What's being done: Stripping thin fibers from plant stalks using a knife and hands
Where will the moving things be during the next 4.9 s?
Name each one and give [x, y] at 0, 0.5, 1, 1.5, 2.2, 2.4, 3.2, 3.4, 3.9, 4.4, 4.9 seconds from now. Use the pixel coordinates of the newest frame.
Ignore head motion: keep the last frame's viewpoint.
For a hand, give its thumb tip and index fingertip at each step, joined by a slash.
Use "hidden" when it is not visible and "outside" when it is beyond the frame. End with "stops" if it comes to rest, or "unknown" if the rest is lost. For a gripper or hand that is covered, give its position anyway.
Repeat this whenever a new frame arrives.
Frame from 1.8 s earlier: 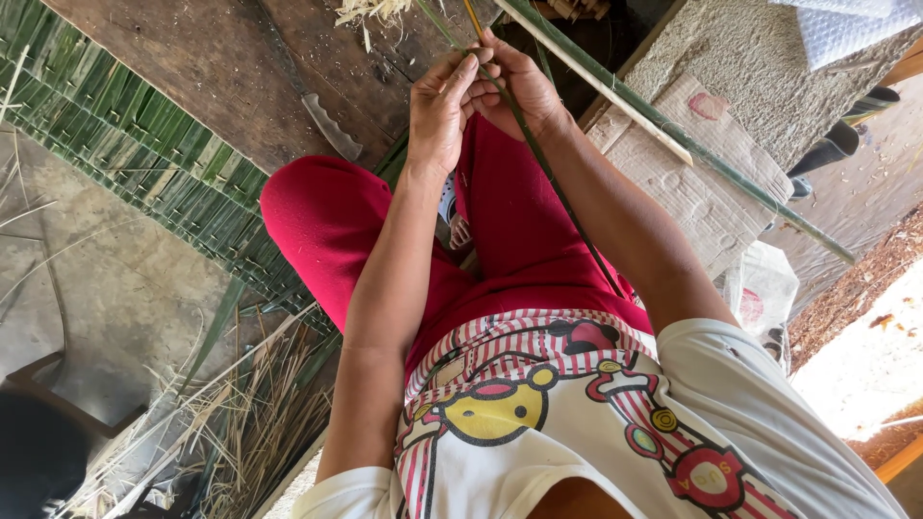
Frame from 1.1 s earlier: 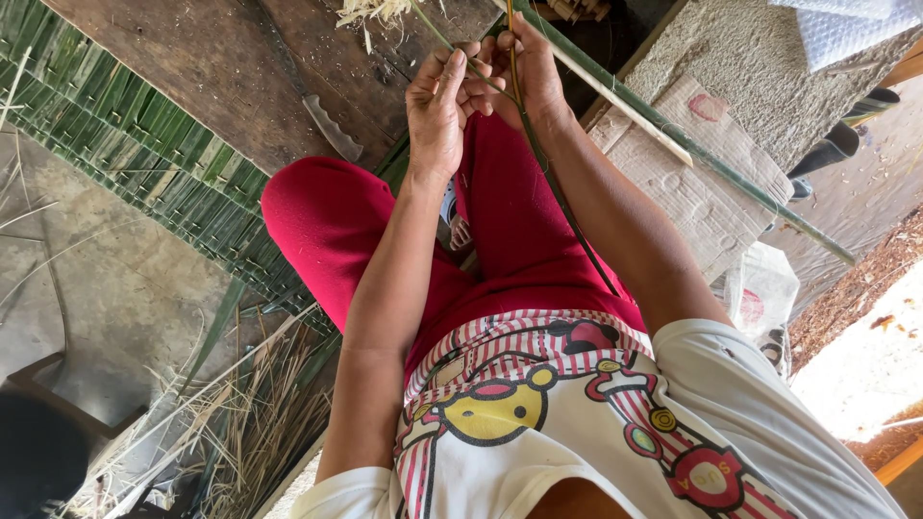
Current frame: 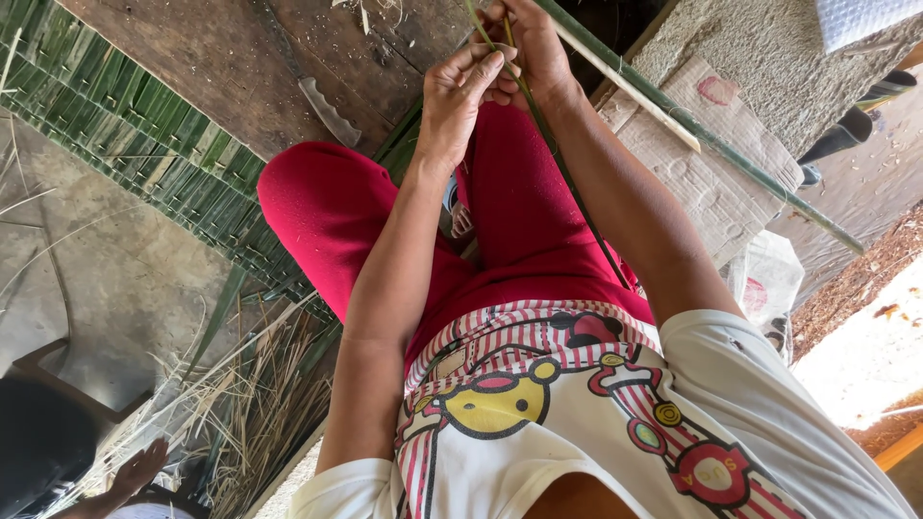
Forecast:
thin green bamboo strip: [489, 43] [475, 44] [463, 44] [457, 45] [491, 55] [479, 50] [446, 40] [443, 39] [442, 41] [478, 55] [445, 46]
yellowish split bamboo strip: [511, 37] [502, 33] [502, 36] [509, 38] [510, 33] [493, 29] [478, 33] [481, 34] [496, 38] [494, 27] [450, 13]
left hand: [499, 60]/[512, 50] [477, 48]/[487, 38] [462, 45]/[477, 44] [451, 46]/[465, 40] [493, 60]/[513, 60] [484, 58]/[503, 54] [439, 39]/[454, 34] [435, 38]/[451, 33] [430, 36]/[448, 30] [471, 52]/[492, 49] [441, 42]/[456, 33]
right hand: outside/[494, 24] [503, 6]/[487, 30] outside/[492, 18] outside/[504, 21] outside/[496, 9] outside/[466, 24] [476, 1]/[465, 20] outside/[459, 14] outside/[476, 4] outside/[479, 5] [458, 7]/[437, 26]

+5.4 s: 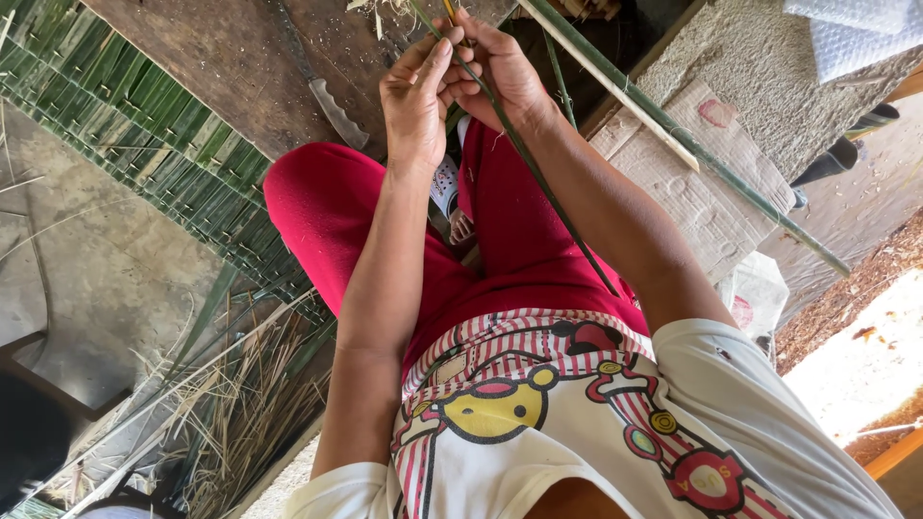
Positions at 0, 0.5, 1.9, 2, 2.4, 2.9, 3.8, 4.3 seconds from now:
thin green bamboo strip: [450, 48] [439, 44] [469, 56] [477, 61] [451, 48] [441, 49] [439, 53] [468, 68]
yellowish split bamboo strip: [453, 14] [476, 40] [496, 39] [498, 37] [464, 18] [481, 42] [506, 47] [480, 36]
left hand: [444, 46]/[455, 34] [434, 44]/[449, 36] [461, 62]/[482, 55] [479, 70]/[496, 60] [451, 47]/[462, 35] [440, 46]/[454, 42] [436, 54]/[454, 44] [477, 79]/[486, 69]
right hand: [464, 12]/[439, 24] [471, 7]/[456, 18] outside/[470, 10] outside/[471, 7] [473, 18]/[460, 44] [485, 19]/[471, 40] [514, 4]/[499, 31] [488, 24]/[452, 53]

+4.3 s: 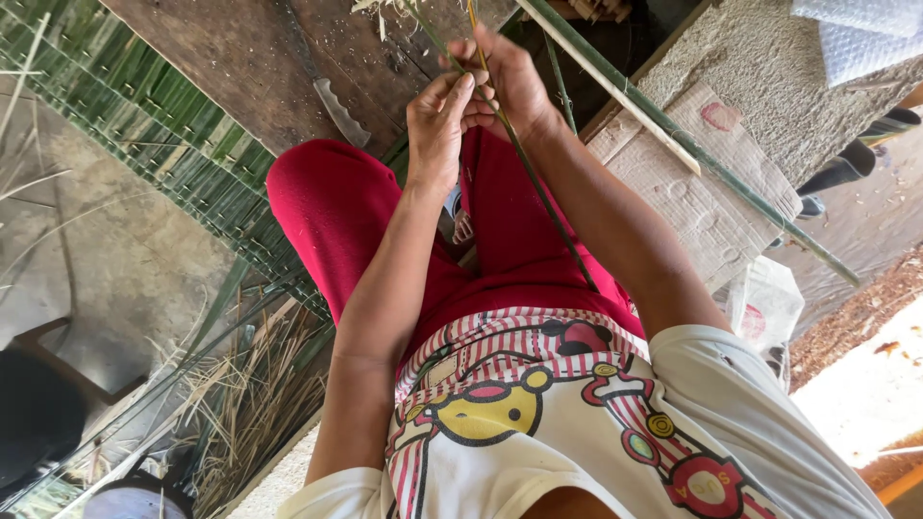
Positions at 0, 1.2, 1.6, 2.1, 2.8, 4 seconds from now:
thin green bamboo strip: [464, 71] [471, 97] [463, 99] [464, 106] [465, 109] [480, 107]
yellowish split bamboo strip: [477, 39] [488, 83] [492, 79] [495, 91] [490, 79] [487, 85]
left hand: [473, 82]/[483, 72] [478, 102]/[490, 104] [470, 107]/[482, 108] [467, 112]/[480, 112] [468, 115]/[482, 102] [481, 111]/[496, 102]
right hand: [484, 27]/[449, 55] [488, 57]/[490, 86] [494, 54]/[493, 80] [493, 51]/[480, 80] [495, 78]/[486, 98] [482, 62]/[465, 73]

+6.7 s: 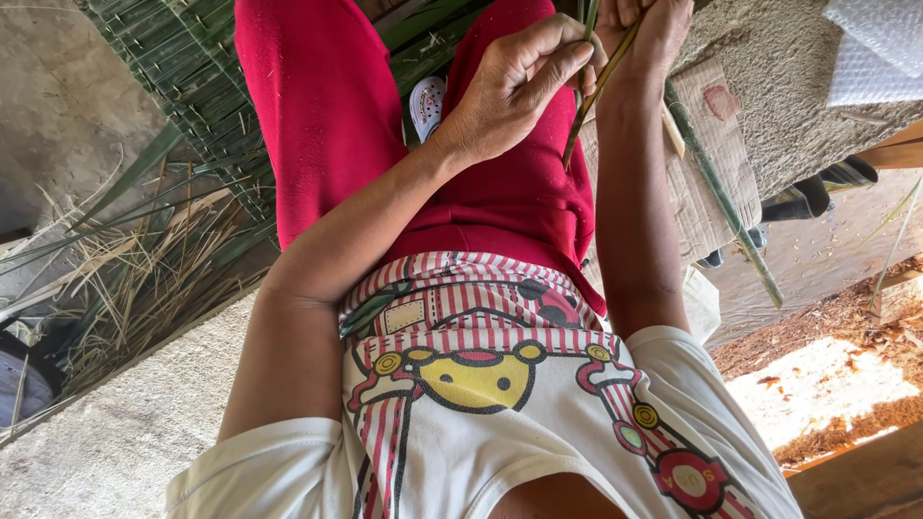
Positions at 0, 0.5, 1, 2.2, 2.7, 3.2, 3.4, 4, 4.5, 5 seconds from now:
thin green bamboo strip: [588, 40] [579, 70] [562, 114] [467, 159] [406, 57] outside outside stops
yellowish split bamboo strip: [623, 46] [628, 63] [633, 79] hidden hidden hidden hidden [879, 63] [868, 54] [873, 88]
left hand: [586, 57]/[601, 62] [575, 93]/[589, 96] [556, 149]/[565, 152] [448, 218]/[457, 227] [411, 73]/[432, 89] outside outside outside stops

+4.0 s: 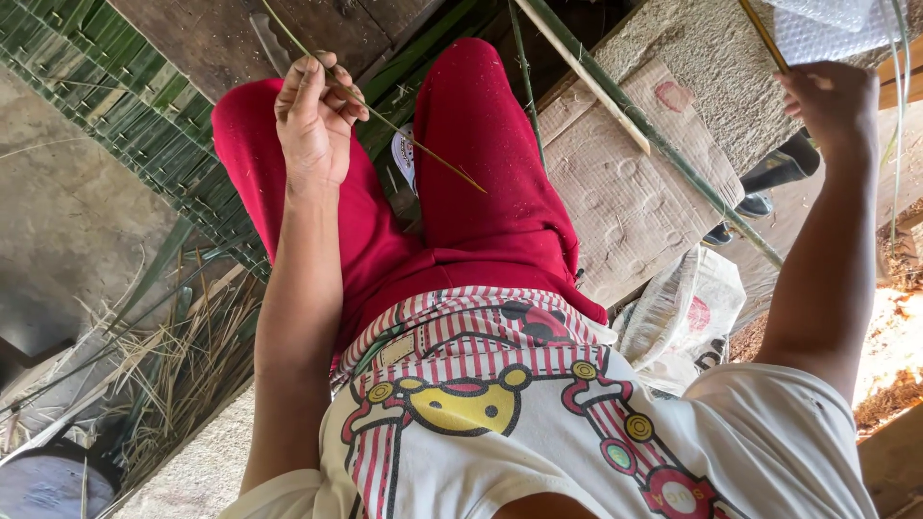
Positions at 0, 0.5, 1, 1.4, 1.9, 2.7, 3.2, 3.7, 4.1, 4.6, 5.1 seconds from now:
thin green bamboo strip: [326, 75] [324, 71] [327, 74] [335, 76] [367, 89] [485, 52] outside [402, 14] [360, 18] [434, 52] [518, 52]
yellowish split bamboo strip: [764, 36] [747, 33] [737, 66] stops
left hand: [313, 66]/[328, 61] [311, 66]/[326, 58] [311, 67]/[329, 57] [297, 60]/[308, 45] [306, 62]/[321, 45] [493, 47]/[508, 15] [396, 12]/outside unknown
right hand: [784, 74]/[784, 75] [771, 74]/[765, 73] outside [495, 124]/[477, 115] [492, 143]/[483, 146] outside [510, 14]/[503, 3] [479, 91]/[460, 70] [451, 108]/[435, 85] [544, 79]/[526, 47] outside

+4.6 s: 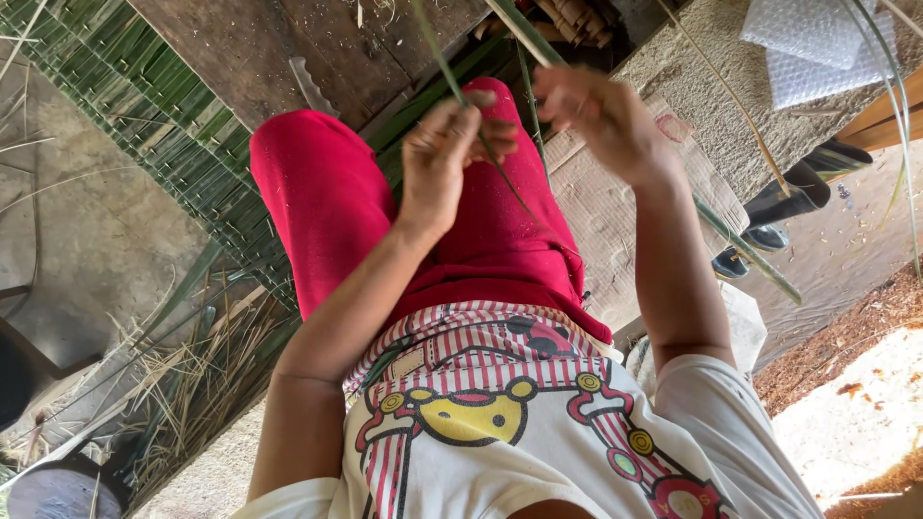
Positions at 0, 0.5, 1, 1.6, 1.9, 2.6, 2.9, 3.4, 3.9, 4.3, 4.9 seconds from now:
thin green bamboo strip: [454, 87] [530, 87] [758, 2] [512, 128] [527, 93] [569, 113] [574, 117] [499, 104] [540, 100] [557, 86] [553, 83]
left hand: [475, 118]/[491, 100] [536, 156]/[548, 126] [458, 95]/[524, 98] [488, 49]/[530, 49] [541, 100]/[568, 85] [604, 206]/[608, 190] [542, 120]/[549, 112] [496, 80]/[512, 66] [554, 134]/[570, 119] [540, 128]/[550, 134] [524, 100]/[527, 94]
right hand: [553, 111]/[538, 83] [503, 13]/[481, 7] [732, 35]/[702, 27] [651, 333]/[628, 327] [666, 279]/[656, 241] [568, 98]/[566, 95] [584, 151]/[584, 141] [559, 200]/[555, 191] [572, 93]/[565, 80] [557, 89]/[558, 71] [554, 94]/[553, 80]

